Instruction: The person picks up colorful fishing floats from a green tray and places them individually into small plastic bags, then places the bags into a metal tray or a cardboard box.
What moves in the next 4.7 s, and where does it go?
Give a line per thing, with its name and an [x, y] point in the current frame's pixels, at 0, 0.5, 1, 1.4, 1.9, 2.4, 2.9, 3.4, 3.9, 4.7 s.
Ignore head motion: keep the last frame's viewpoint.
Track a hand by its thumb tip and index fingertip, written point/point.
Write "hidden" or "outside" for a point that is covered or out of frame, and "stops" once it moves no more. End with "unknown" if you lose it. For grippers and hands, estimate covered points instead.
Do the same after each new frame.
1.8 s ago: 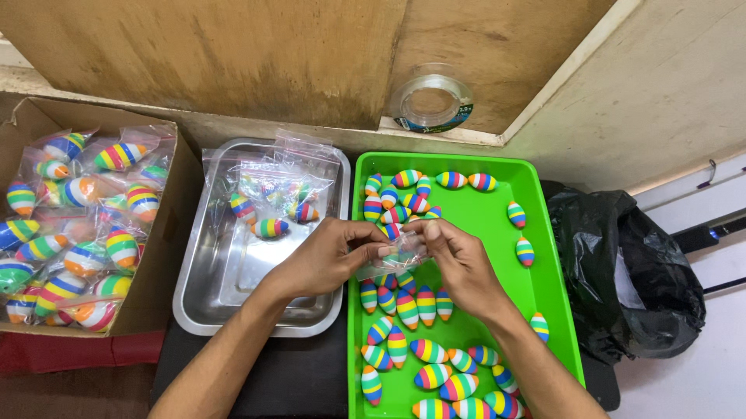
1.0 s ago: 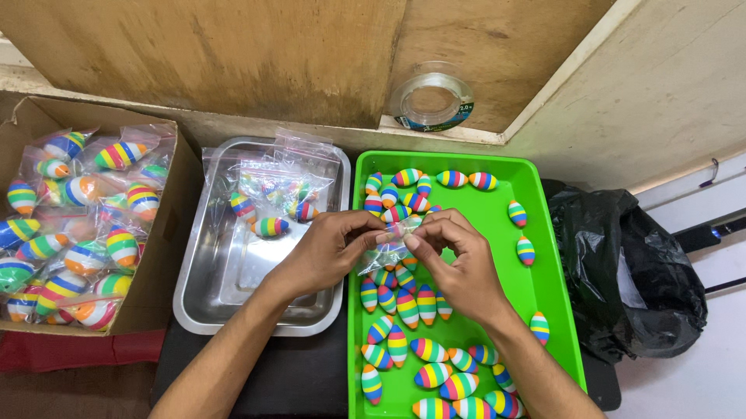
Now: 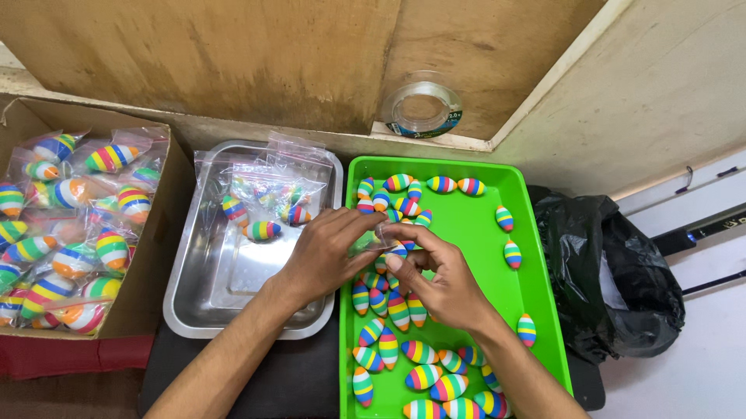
small clear zip bag: [373, 244] [367, 240] [366, 243] [378, 255] [380, 264] [384, 265] [389, 266] [390, 256] [392, 258] [396, 267]
striped fishing float: [512, 254] [486, 245] [459, 237] [438, 230] [408, 250] [387, 263] [391, 272] [394, 261] [394, 262] [397, 272]
left hand: [385, 247]/[390, 215] [391, 257]/[388, 212] [394, 253]/[394, 230] [383, 244]/[410, 245] [385, 232]/[366, 273] [384, 238]/[406, 263] [394, 252]/[407, 254] [395, 246]/[396, 239] [391, 239]/[394, 236] [403, 252]/[407, 249]
right hand: [390, 260]/[380, 229] [484, 219]/[488, 205] [501, 262]/[507, 235] [442, 236]/[439, 216] [416, 260]/[423, 239] [403, 263]/[405, 251] [398, 267]/[394, 255] [415, 255]/[411, 240] [418, 254]/[421, 230] [410, 257]/[407, 253]

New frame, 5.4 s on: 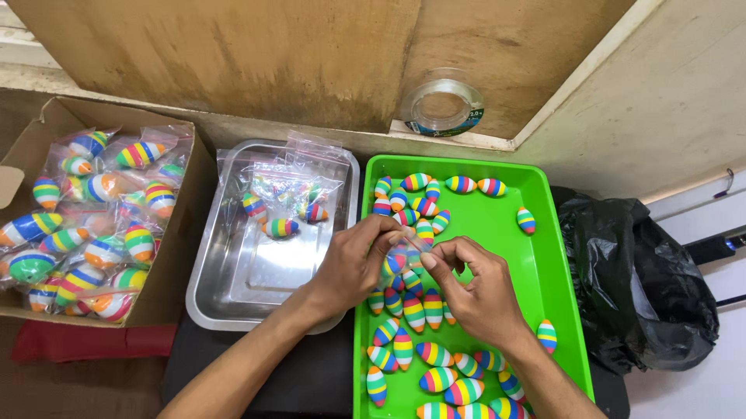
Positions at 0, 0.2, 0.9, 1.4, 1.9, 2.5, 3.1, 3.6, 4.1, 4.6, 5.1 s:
small clear zip bag: [402, 256] [396, 247] [307, 217] [320, 221] stops
striped fishing float: [394, 262] [392, 254] [317, 226] [319, 232] stops
small clear zip bag: hidden hidden hidden hidden [629, 272] [641, 213] [408, 262] [404, 262] [405, 266] [407, 263] [411, 262]
left hand: [396, 236]/[404, 231] [393, 224]/[397, 222] [309, 213]/[304, 204] [321, 210]/[298, 193] [329, 281]/[321, 283] [429, 287]/[420, 271] [411, 246]/[423, 250] [406, 257]/[400, 252] [407, 243]/[406, 262] [411, 240]/[402, 270] [408, 243]/[397, 271]
right hand: [426, 258]/[436, 272] [425, 251]/[427, 257] [452, 241]/[450, 249] [638, 227]/[629, 232] [621, 287]/[621, 266] [639, 250]/[647, 231] [435, 243]/[437, 205] [423, 249]/[416, 245] [434, 240]/[441, 273] [434, 236]/[442, 269] [441, 231]/[443, 266]

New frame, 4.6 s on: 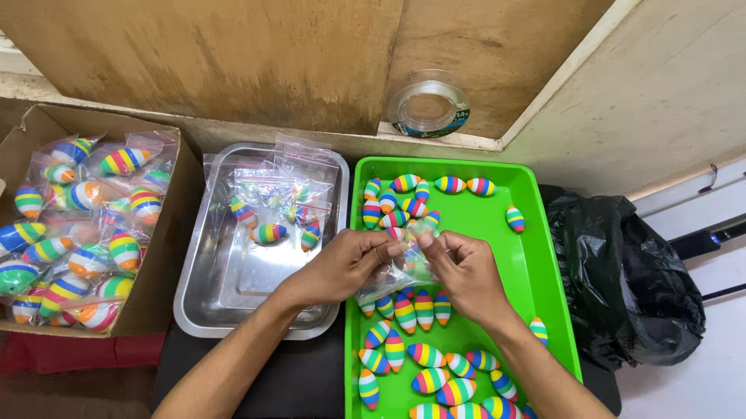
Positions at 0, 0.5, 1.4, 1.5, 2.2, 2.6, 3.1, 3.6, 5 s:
small clear zip bag: [396, 265] [400, 264] [391, 252] [388, 250] [357, 203] [379, 232] [388, 233] [390, 232] [392, 241]
striped fishing float: [480, 186] [480, 186] [480, 186] [480, 186] [475, 192] [453, 204] [413, 216] [406, 239] [395, 258]
left hand: [399, 241]/[391, 272] [397, 245]/[386, 273] [410, 275]/[409, 218] [407, 269]/[406, 214] [377, 225]/[353, 173] [403, 254]/[381, 187] [405, 253]/[386, 191] [403, 271]/[389, 201] [384, 223]/[391, 219]
right hand: [423, 237]/[431, 270] [429, 232]/[433, 267] [408, 263]/[399, 269] [424, 246]/[407, 254] [474, 202]/[477, 183] [450, 216]/[458, 188] [425, 231]/[420, 207] [421, 236]/[416, 230] [429, 234]/[435, 207]

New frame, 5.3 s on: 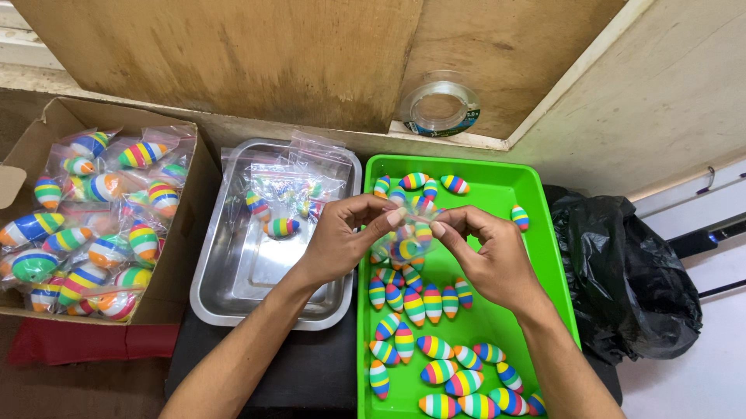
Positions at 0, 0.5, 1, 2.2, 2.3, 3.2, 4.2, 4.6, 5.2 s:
small clear zip bag: [407, 234] [407, 239] [407, 247] [397, 241] [386, 217] [248, 226] [254, 226] stops
striped fishing float: [408, 248] [413, 250] [414, 260] [387, 259] [379, 241] [259, 244] stops
small clear zip bag: hidden hidden hidden hidden hidden hidden [613, 262] [629, 263] [681, 263]
left hand: [401, 217]/[405, 211] [403, 223]/[409, 220] [407, 225]/[417, 232] [384, 203]/[388, 212] [366, 192]/[375, 204] [266, 253]/[259, 238] [313, 321]/[307, 320] [316, 315]/[313, 313] [341, 311]/[338, 303]
right hand: [435, 227]/[431, 224] [425, 234]/[423, 230] [419, 232]/[414, 230] [438, 240]/[441, 244] [452, 247]/[452, 243] [523, 294]/[514, 296] [604, 272]/[625, 262] [623, 268]/[641, 257] [692, 255]/[701, 263]

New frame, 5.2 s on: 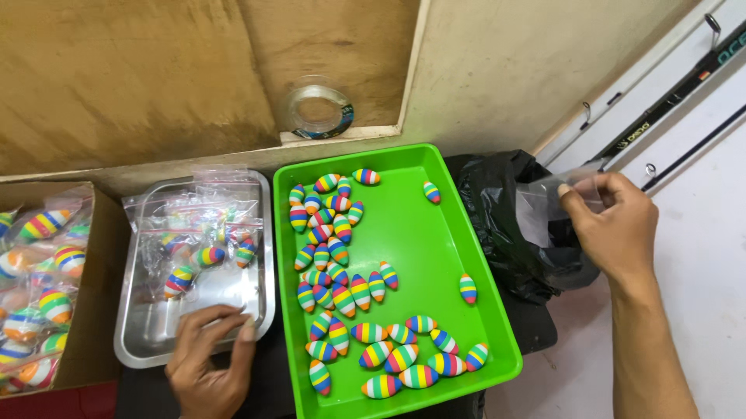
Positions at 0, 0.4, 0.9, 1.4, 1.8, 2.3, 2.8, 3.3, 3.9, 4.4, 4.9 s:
small clear zip bag: [559, 198] [355, 226] [294, 234] [303, 258] [302, 261] [299, 268] [292, 261] [292, 249] [278, 238] stops
left hand: [249, 322]/[246, 315] [319, 249]/[341, 220] [292, 225]/[311, 237] [299, 242]/[300, 247] [292, 236]/[303, 254] [294, 241]/[302, 260] [287, 233]/[298, 243] [315, 254]/[298, 220] [300, 244]/[271, 213] [305, 245]/[273, 216] [308, 246]/[275, 214]
right hand: [565, 189]/[574, 194] [365, 243]/[370, 243] [314, 214]/[316, 182] [310, 235]/[309, 235] [317, 222]/[322, 243] [311, 240]/[306, 236] [303, 251]/[301, 252] [294, 267]/[288, 262] [353, 306]/[353, 277] [336, 311]/[336, 291] [349, 316]/[339, 298]

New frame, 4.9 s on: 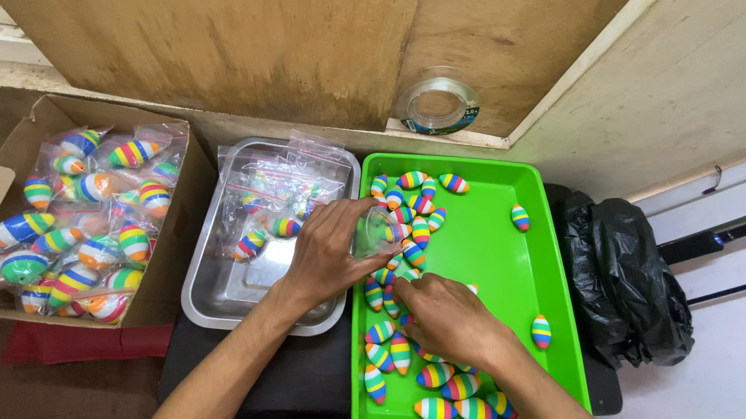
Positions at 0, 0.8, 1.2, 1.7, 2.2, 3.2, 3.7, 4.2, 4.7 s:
small clear zip bag: [377, 233] [376, 232] [375, 233] [375, 233] [374, 232] [484, 262] [480, 242] [574, 195] [595, 197]
black plastic bag: [624, 279] [617, 292] [635, 297] [659, 298] [585, 280] [563, 301] [557, 302] [679, 251] [703, 240]
left hand: [401, 247]/[376, 205] [396, 246]/[374, 204] [395, 247]/[374, 206] [395, 246]/[373, 205] [397, 248]/[371, 205] [465, 282]/[472, 254] [482, 260]/[475, 258] [598, 212]/[585, 214] [610, 217]/[598, 216]
right hand: [413, 324]/[404, 302] [616, 285]/[613, 264] [652, 277]/[648, 257] [664, 262]/[661, 237] [497, 297]/[471, 267] [423, 372]/[432, 346] [621, 290]/[630, 292] outside outside

